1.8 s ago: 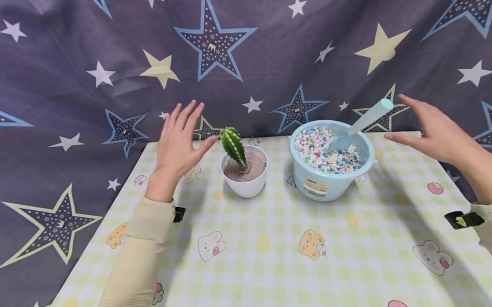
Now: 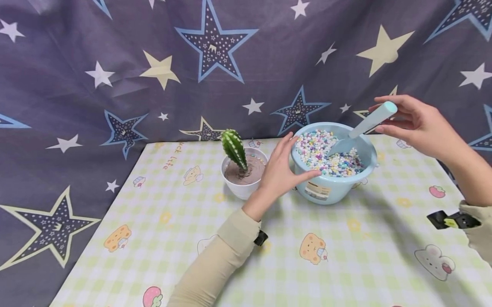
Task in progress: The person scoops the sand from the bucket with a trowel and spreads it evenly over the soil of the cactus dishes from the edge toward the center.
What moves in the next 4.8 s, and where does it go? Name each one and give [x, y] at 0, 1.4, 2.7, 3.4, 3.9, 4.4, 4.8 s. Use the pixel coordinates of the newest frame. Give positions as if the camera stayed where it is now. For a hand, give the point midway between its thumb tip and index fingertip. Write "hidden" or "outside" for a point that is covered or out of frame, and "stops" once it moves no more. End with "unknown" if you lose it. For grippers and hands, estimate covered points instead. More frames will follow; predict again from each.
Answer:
light blue plastic trowel: [359, 130] [379, 120] [386, 136] [384, 147] [377, 147] [373, 147] [366, 150]
right hand: [367, 115] [397, 93] [404, 104] [408, 128] [397, 132] [387, 138] [378, 140]

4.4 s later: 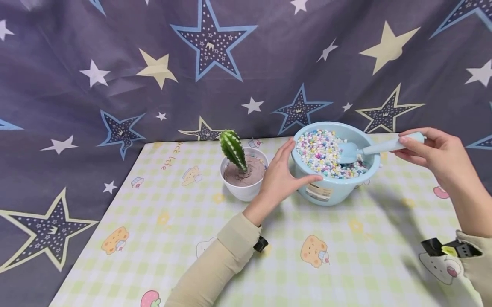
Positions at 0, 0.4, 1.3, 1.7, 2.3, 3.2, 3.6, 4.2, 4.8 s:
light blue plastic trowel: [377, 148] [369, 151] [372, 152] [375, 152] [377, 152] [372, 154] [367, 155] [365, 152] [363, 148]
right hand: [391, 139] [382, 141] [386, 141] [396, 141] [404, 145] [399, 149] [396, 150] [395, 150] [394, 146]

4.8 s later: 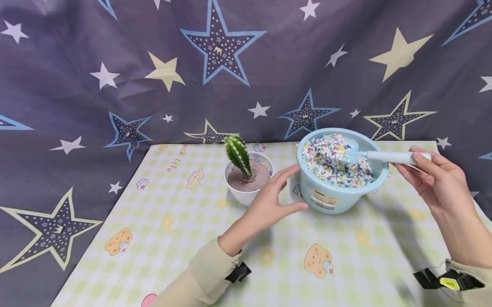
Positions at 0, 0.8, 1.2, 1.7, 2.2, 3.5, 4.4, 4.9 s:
light blue plastic trowel: [371, 155] [362, 151] [349, 148] [333, 146] [317, 147] [301, 154] [295, 157] [294, 157]
left hand: [297, 184] [259, 195] [237, 187] [224, 179] [223, 173] [231, 175] stops
right hand: [404, 154] [395, 148] [383, 144] [365, 138] [347, 137] [323, 139] [315, 140] [313, 139]

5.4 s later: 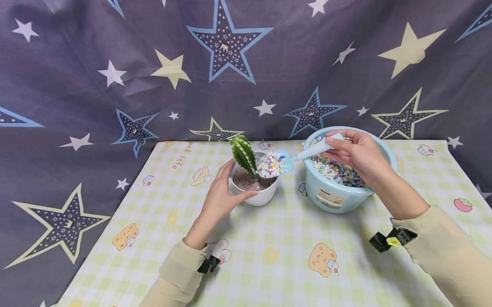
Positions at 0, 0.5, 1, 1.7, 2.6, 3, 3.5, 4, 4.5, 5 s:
right hand: [319, 137] [316, 137] [314, 137] [312, 138] [309, 139] stops

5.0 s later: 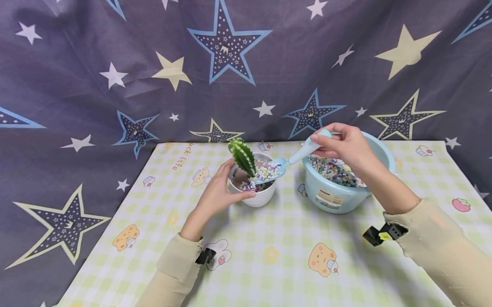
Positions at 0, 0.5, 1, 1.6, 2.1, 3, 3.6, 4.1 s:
light blue plastic trowel: [291, 160] [289, 162] [288, 162] [287, 162] [286, 162] stops
right hand: [306, 138] [303, 138] [303, 138] [302, 138] [300, 137] [292, 139] [288, 141] [289, 143]

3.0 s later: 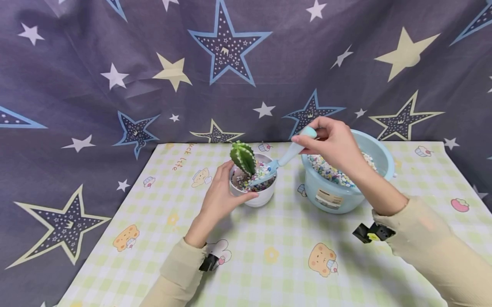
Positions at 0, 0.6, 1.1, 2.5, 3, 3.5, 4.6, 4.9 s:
light blue plastic trowel: [282, 161] [281, 161] [283, 161] [336, 133] [371, 137] [396, 146] [408, 153] [410, 155]
right hand: [291, 139] [288, 141] [289, 143] [358, 117] [399, 116] [429, 114] [433, 118] [438, 122]

